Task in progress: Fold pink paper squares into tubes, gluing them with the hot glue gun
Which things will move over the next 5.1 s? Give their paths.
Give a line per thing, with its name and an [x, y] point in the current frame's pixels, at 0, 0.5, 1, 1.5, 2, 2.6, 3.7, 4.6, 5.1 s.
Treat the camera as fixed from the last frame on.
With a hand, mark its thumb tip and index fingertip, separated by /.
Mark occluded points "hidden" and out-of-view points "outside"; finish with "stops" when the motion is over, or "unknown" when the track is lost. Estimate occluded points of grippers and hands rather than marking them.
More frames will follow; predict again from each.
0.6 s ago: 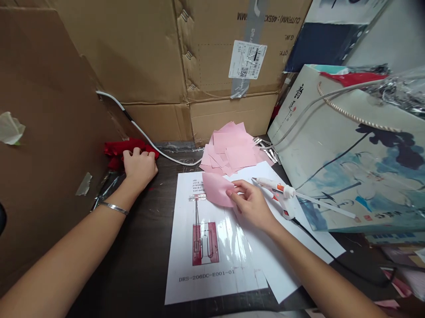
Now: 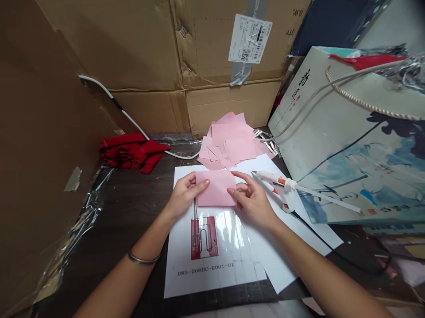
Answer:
pink paper square: [216, 188] [213, 197] [214, 197] [216, 197] [221, 186] [222, 186] [223, 180] [230, 195] [227, 196]
left hand: [211, 180]/[212, 180] [178, 163]/[171, 153] [153, 143]/[150, 139] [127, 147]/[118, 145] [191, 157]/[194, 161] [216, 187]/[215, 188] [217, 190]/[220, 186] [220, 191]/[221, 178] [222, 191]/[224, 181]
right hand: [230, 189]/[230, 174] [227, 196]/[225, 198] [227, 195]/[225, 198] [228, 196]/[227, 199] [234, 187]/[234, 190] [235, 186]/[234, 188] [210, 232]/[207, 198] [235, 206]/[231, 203] [237, 212]/[230, 200]

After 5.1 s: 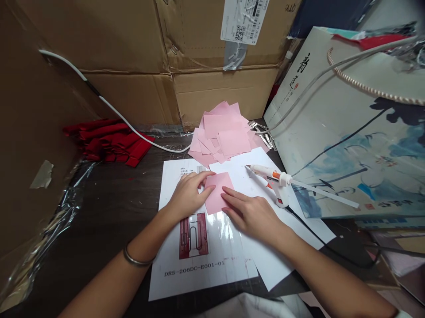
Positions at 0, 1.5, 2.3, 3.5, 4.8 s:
pink paper square: [218, 192] [222, 189] [223, 188] [229, 186] [227, 186]
left hand: [213, 186]/[215, 176] [210, 187]/[216, 181] [214, 186]/[216, 181] [218, 198]/[224, 187] [220, 200]/[223, 187]
right hand: [228, 209]/[222, 196] [230, 209]/[224, 194] [228, 215]/[223, 199] [227, 216]/[223, 200] [233, 218]/[229, 200]

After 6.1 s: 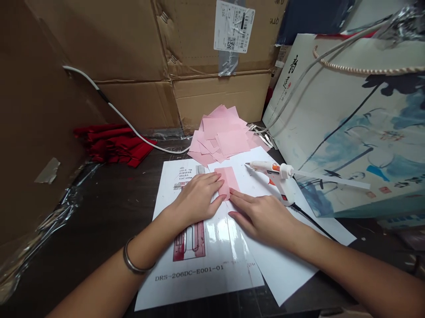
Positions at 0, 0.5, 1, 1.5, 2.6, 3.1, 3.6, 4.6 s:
right hand: [234, 212]/[228, 199] [238, 207]/[231, 206] stops

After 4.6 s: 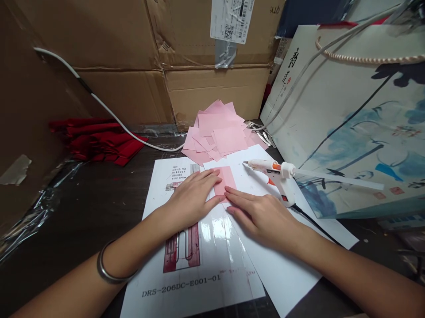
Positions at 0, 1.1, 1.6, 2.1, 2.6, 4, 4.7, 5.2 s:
pink paper square: [224, 183] [227, 182] [226, 184] [227, 184] [227, 184] [214, 178] [217, 188] [222, 187]
left hand: [224, 196]/[222, 182] [221, 192]/[222, 179] [223, 192]/[221, 179] [225, 196]/[222, 181] [225, 196]/[223, 181] [205, 172]/[200, 166] [208, 177]/[206, 172] [213, 180]/[218, 175]
right hand: [232, 209]/[223, 196] [216, 232]/[215, 205] [223, 246]/[219, 226] [279, 211]/[296, 178] [267, 189]/[269, 176] [279, 214]/[298, 184] [237, 236]/[230, 202] [227, 227]/[219, 206]

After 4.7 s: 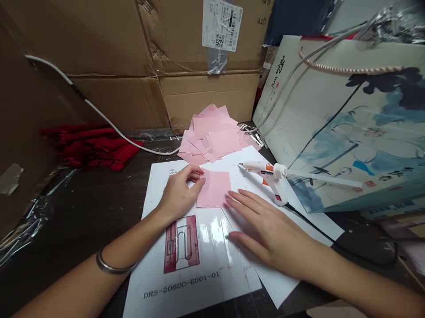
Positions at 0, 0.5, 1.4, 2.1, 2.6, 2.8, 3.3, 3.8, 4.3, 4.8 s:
pink paper square: [214, 189] [218, 188] [221, 189] stops
white hot glue gun: [269, 171] [269, 171] [269, 171] [269, 171] [253, 164] [251, 166] stops
left hand: [204, 179]/[203, 175] [209, 182]/[214, 176] [220, 201]/[222, 184] stops
right hand: [234, 233]/[226, 202] [224, 226]/[216, 206] [235, 219]/[227, 200] [262, 185]/[265, 187] [249, 172]/[256, 188] [249, 173]/[248, 182] [247, 172]/[251, 183] [245, 172]/[251, 184] [246, 173]/[261, 187] [247, 176]/[267, 189]

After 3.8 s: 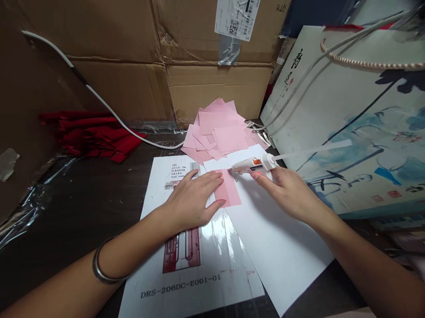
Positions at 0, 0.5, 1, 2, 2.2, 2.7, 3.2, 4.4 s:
white hot glue gun: [256, 164] [257, 166] [258, 167] [279, 181] [279, 184] [274, 187] [274, 185] [272, 183]
right hand: [254, 171]/[258, 185] [254, 173]/[268, 189] [255, 176]/[276, 191] [277, 193]/[300, 210] [277, 197]/[303, 213] [273, 197]/[292, 212] [273, 197]/[290, 211] [269, 194]/[297, 209]

